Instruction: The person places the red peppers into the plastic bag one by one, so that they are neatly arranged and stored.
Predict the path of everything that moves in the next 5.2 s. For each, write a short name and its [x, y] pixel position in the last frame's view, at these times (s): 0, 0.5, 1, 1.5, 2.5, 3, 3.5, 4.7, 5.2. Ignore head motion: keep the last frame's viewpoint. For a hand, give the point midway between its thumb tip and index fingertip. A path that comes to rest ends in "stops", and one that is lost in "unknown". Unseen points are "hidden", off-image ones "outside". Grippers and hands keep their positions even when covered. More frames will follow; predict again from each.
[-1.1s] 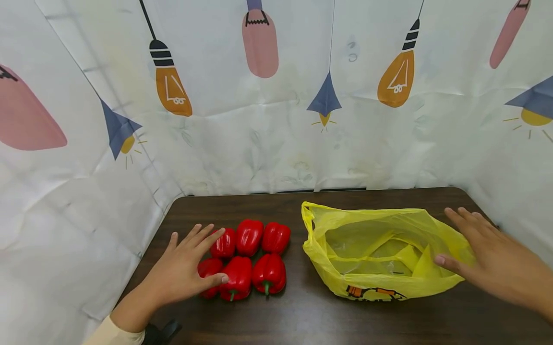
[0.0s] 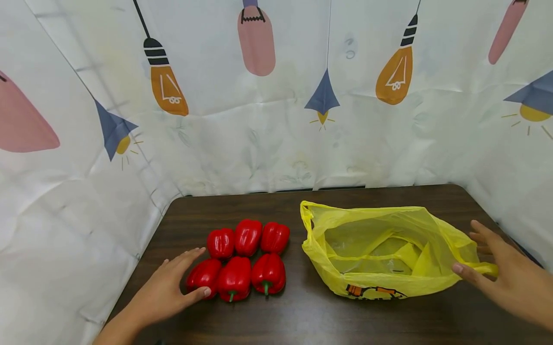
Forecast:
left hand: [196, 273] [199, 275] [198, 277] [199, 279] [193, 281] [193, 280] [193, 279] [192, 281] [189, 284]
right hand: [461, 242] [471, 248] [472, 254] [462, 259] stops

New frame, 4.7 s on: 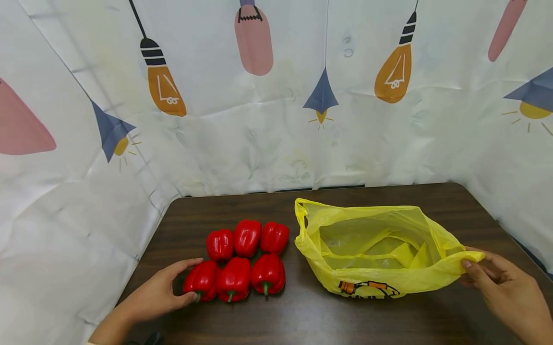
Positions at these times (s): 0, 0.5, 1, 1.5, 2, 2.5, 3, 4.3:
red bell pepper: [201, 281] [201, 282] [201, 283] [197, 277] [211, 262] [229, 254] [251, 252] [297, 252]
left hand: [190, 282] [188, 285] [187, 284] [183, 279] [196, 266] [213, 256] [236, 254] [282, 254]

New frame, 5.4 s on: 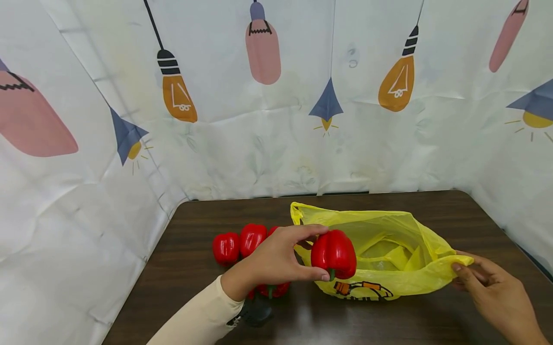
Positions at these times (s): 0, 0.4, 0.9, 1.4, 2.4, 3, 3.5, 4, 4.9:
red bell pepper: [334, 254] [345, 254] [356, 254] [361, 249] [378, 246] [387, 247] [393, 246] [394, 249] [393, 256]
left hand: [322, 255] [335, 255] [347, 254] [352, 250] [370, 248] [380, 248] [385, 249] [388, 251] [388, 259]
right hand: [455, 261] [454, 261] [454, 260] [453, 261] [450, 260] [447, 260] [445, 259] [444, 259] [441, 257]

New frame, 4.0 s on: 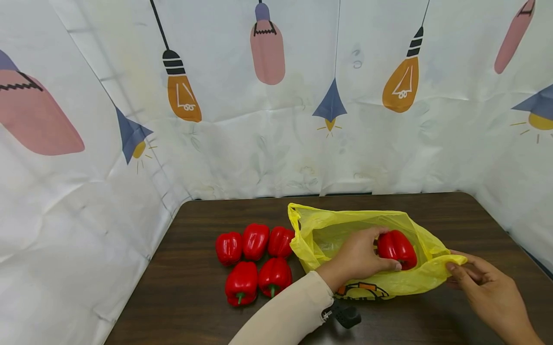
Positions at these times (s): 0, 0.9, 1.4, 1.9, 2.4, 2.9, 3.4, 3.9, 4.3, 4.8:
red bell pepper: [397, 250] [396, 257] [394, 262] stops
left hand: [390, 252] [391, 260] [389, 266] [387, 266] [388, 254] [381, 245] [367, 240] [340, 233] [315, 228] [282, 224]

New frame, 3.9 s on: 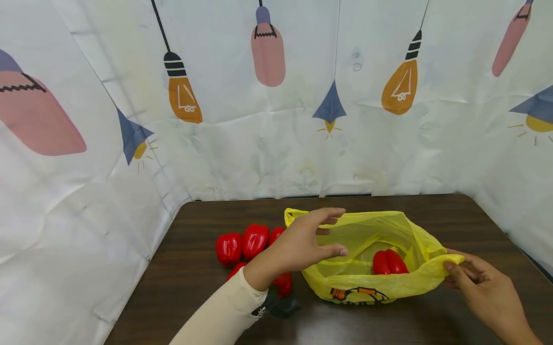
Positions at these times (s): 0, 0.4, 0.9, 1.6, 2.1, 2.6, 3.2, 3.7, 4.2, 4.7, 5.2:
red bell pepper: [229, 248] [229, 248] [229, 248] [229, 248] [229, 248] [229, 248] [229, 248] [230, 246] [230, 245] [226, 239] [235, 232]
left hand: [340, 233] [315, 228] [282, 225] [247, 225] [230, 231] [220, 238] [216, 247] [216, 250] [215, 250] [211, 244] [219, 236]

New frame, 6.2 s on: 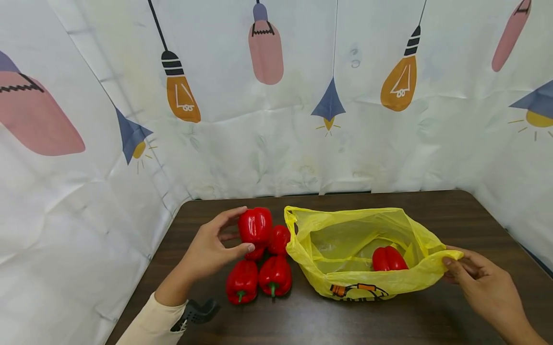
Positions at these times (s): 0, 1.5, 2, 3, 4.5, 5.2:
red bell pepper: [256, 226] [317, 233] [340, 237] [358, 239] [375, 231] [380, 228]
left hand: [241, 230] [305, 236] [329, 239] [350, 243] [369, 233] [373, 227]

